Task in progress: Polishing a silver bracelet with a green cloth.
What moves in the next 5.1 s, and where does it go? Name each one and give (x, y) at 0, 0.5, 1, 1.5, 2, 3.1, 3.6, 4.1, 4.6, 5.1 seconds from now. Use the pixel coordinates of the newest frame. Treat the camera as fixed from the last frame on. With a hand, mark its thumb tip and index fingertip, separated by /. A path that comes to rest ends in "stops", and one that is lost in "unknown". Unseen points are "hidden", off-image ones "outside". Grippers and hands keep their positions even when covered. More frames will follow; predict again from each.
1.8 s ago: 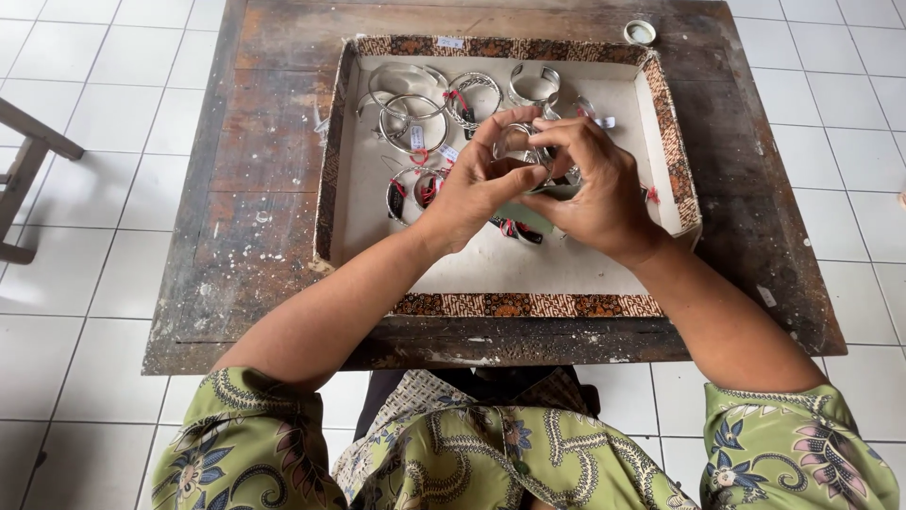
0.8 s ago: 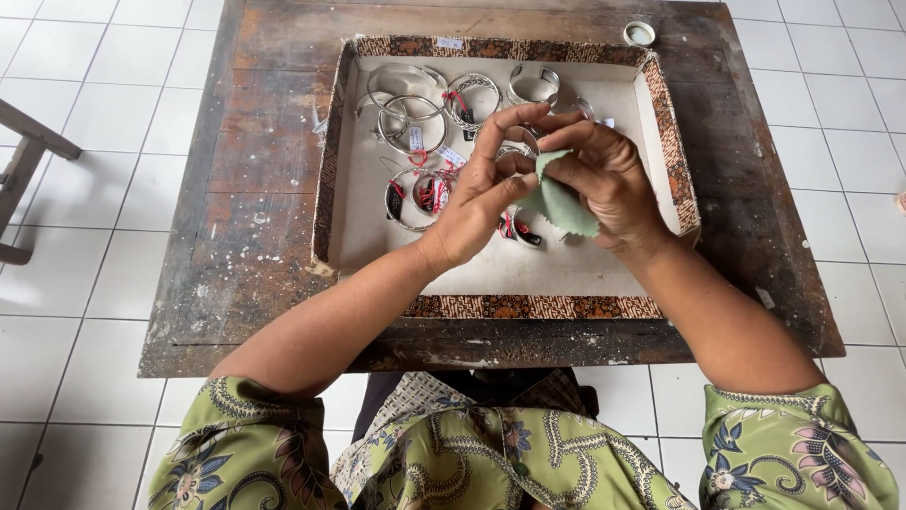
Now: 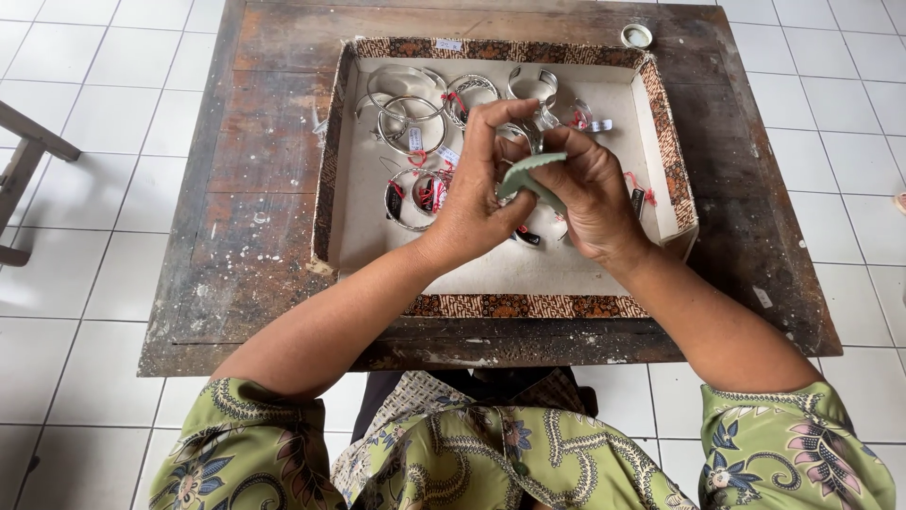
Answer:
green polishing cloth: (531, 176) (543, 169) (544, 166) (540, 183) (531, 169) (556, 147) (554, 153) (549, 158) (542, 162) (535, 171)
silver bracelet with dark stone: (515, 149) (525, 154) (532, 136) (524, 135) (511, 137) hidden (516, 166) (511, 163) (510, 160) (507, 167)
left hand: (522, 185)/(529, 100) (550, 190)/(556, 106) (539, 176)/(543, 97) (529, 149)/(539, 104) (522, 136)/(523, 112) (534, 165)/(545, 113) (530, 186)/(528, 104) (522, 180)/(524, 99) (509, 193)/(517, 93) (523, 184)/(517, 108)
right hand: (529, 162)/(530, 143) (554, 133)/(551, 143) (555, 149)/(557, 139) (545, 153)/(534, 132) (502, 179)/(511, 161) (551, 143)/(543, 138) (557, 143)/(548, 125) (544, 151)/(537, 139) (532, 160)/(526, 152) (523, 171)/(521, 168)

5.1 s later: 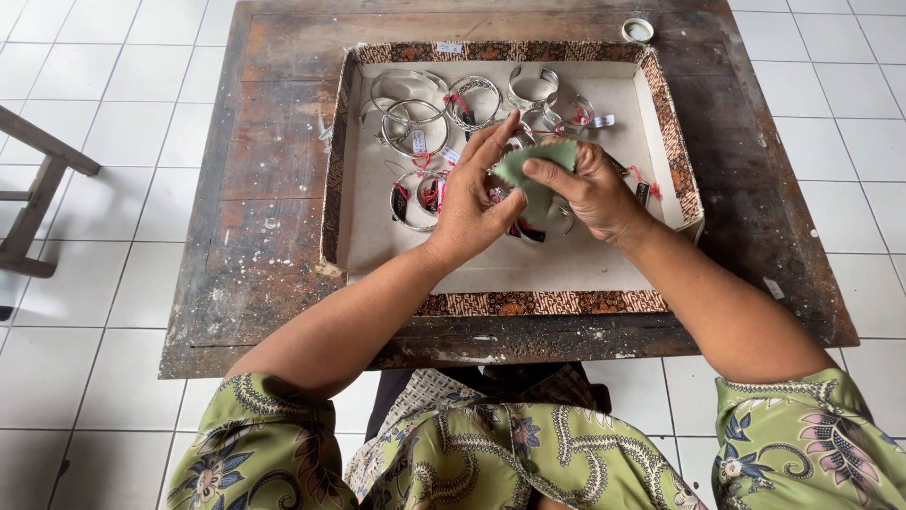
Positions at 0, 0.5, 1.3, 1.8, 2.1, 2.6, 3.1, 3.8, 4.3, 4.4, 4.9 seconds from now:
green polishing cloth: (535, 170) (537, 158) (535, 166) (534, 170) (526, 182) (541, 184) (549, 185) (529, 180) (544, 160) (540, 165) (538, 168)
silver bracelet with dark stone: (507, 167) (509, 163) hidden hidden hidden hidden (532, 169) (526, 174) (523, 178) (521, 178) (515, 176)
left hand: (524, 184)/(515, 109) (530, 185)/(518, 117) (547, 199)/(536, 143) (549, 201)/(535, 147) (542, 189)/(524, 131) (541, 194)/(530, 130) (550, 199)/(537, 130) (538, 194)/(524, 138) (550, 191)/(533, 136) (549, 189)/(529, 128) (540, 187)/(525, 135)
right hand: (523, 171)/(521, 167) (522, 169)/(530, 136) (542, 145)/(525, 145) (544, 159)/(524, 137) (529, 169)/(513, 125) (539, 174)/(515, 118) (544, 194)/(517, 138) (523, 180)/(512, 127) (551, 146)/(526, 122) (542, 157)/(519, 123) (544, 156)/(522, 123)

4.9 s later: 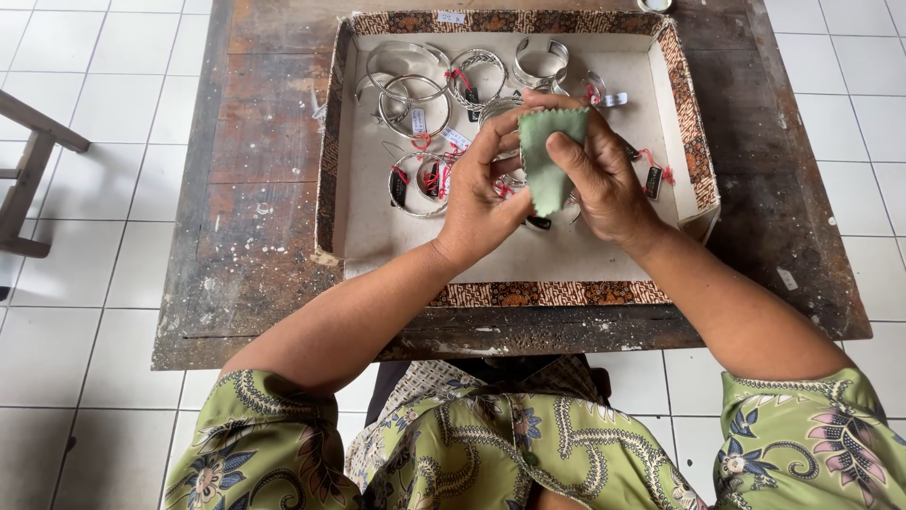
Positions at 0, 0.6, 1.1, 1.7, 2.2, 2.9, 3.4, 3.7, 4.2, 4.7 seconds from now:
green polishing cloth: (548, 153) (542, 153) (542, 150) (548, 151) (555, 146) (553, 148) (558, 133) stops
left hand: (549, 174)/(534, 116) (550, 175)/(509, 90) (554, 169)/(528, 109) (545, 172)/(530, 99) (549, 178)/(535, 102) (534, 172)/(537, 110) (553, 168)/(546, 162) (549, 171)/(542, 180) (549, 175)/(536, 183) (548, 179)/(531, 182)
right hand: (555, 140)/(532, 104) (546, 149)/(527, 112) (540, 137)/(537, 121) (550, 142)/(548, 121) (554, 129)/(551, 118) (552, 130)/(547, 120) (562, 114)/(541, 118) (562, 115)/(537, 109) (563, 112)/(537, 103) (564, 122)/(540, 95)

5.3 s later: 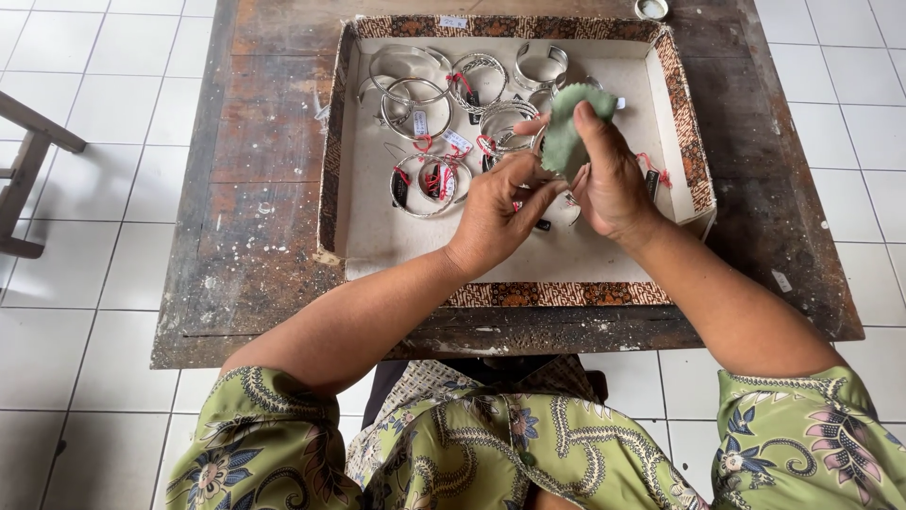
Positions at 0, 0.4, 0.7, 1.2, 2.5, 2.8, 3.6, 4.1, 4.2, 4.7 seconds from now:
green polishing cloth: (571, 125) (580, 122) (558, 148) (560, 143) (576, 136) (545, 174) (542, 161) (532, 162) (529, 181) (536, 187)
silver bracelet with dark stone: (552, 159) (557, 158) hidden hidden (547, 138) (540, 135) (518, 132) (522, 128) (519, 131) (526, 137)
left hand: (560, 180)/(549, 184) (562, 182)/(551, 184) (548, 184)/(537, 190) (550, 179)/(533, 187) (543, 184)/(546, 179) (527, 144)/(504, 125) (515, 133)/(510, 131) (496, 134)/(519, 90) (494, 116)/(525, 96) (519, 137)/(526, 118)
right hand: (580, 105)/(543, 104) (590, 104)/(548, 110) (562, 141)/(541, 110) (567, 132)/(544, 105) (588, 125)/(542, 107) (542, 181)/(544, 106) (537, 156)/(528, 107) (514, 173)/(520, 163) (508, 177)/(523, 183) (511, 176)/(529, 178)

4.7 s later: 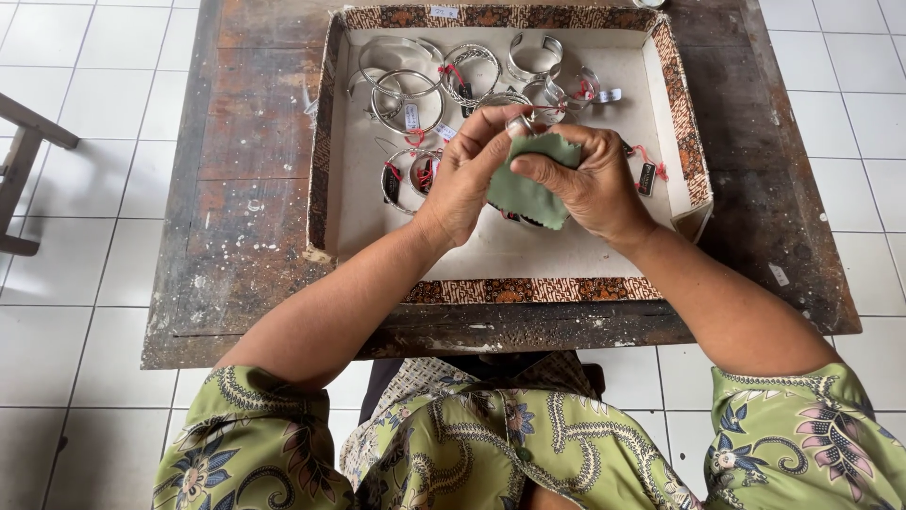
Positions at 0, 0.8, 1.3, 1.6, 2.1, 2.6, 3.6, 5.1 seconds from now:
green polishing cloth: (531, 178) (548, 110) (527, 141) (538, 149) (536, 138) (549, 148) (533, 152) (523, 150)
silver bracelet with dark stone: (521, 127) (511, 126) (511, 114) (518, 120) (517, 148) (517, 147) (508, 164) (498, 153)
left hand: (514, 128)/(520, 108) (495, 104)/(505, 84) (508, 116)/(508, 85) (515, 125)/(525, 100) (551, 178)/(526, 106) (553, 172)/(526, 94) (557, 171)/(535, 100) (546, 149)/(515, 69)
right hand: (505, 167)/(524, 170) (572, 108)/(591, 93) (533, 138)/(535, 128) (529, 138)/(532, 123) (531, 131)/(536, 144) (533, 149)/(539, 154) (533, 127)/(546, 158) (537, 141)/(540, 132)

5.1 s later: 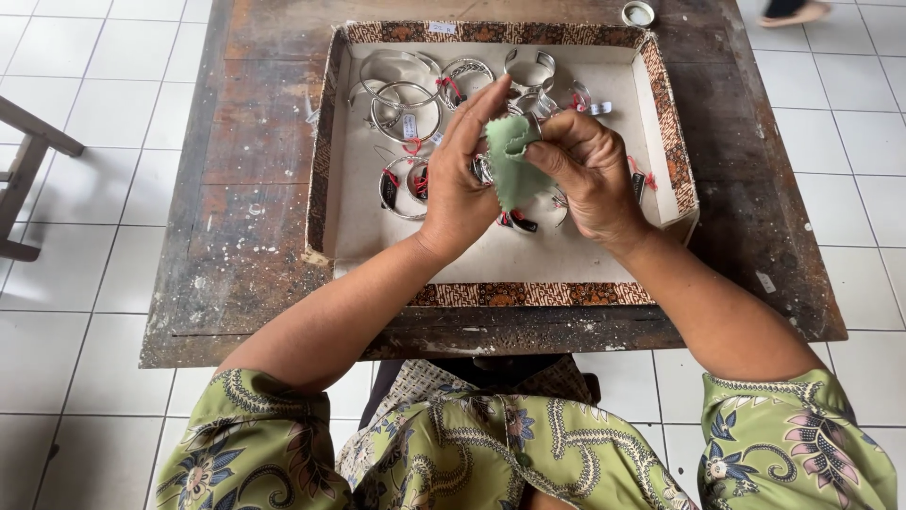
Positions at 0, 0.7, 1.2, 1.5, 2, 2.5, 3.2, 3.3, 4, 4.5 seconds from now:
green polishing cloth: (514, 159) (525, 162) (543, 121) (551, 114) (535, 111) (553, 125) (544, 109) (547, 98) (553, 109) (524, 178)
silver bracelet with dark stone: (490, 162) (500, 164) (519, 124) (535, 130) (556, 143) (548, 143) (560, 143) (551, 146) (470, 128) (525, 148)
left hand: (535, 158)/(505, 83) (493, 181)/(524, 108) (526, 151)/(498, 79) (532, 157)/(522, 129) (547, 174)/(544, 160) (552, 171)/(529, 141) (548, 177)/(550, 170) (546, 168)/(540, 154) (482, 105)/(472, 70) (526, 146)/(535, 123)
right hand: (526, 150)/(530, 142) (544, 142)/(547, 130) (564, 109)/(557, 112) (552, 115)/(549, 92) (536, 124)/(546, 115) (571, 117)/(567, 109) (548, 117)/(553, 121) (547, 119)/(550, 117) (565, 109)/(573, 94) (514, 165)/(536, 152)

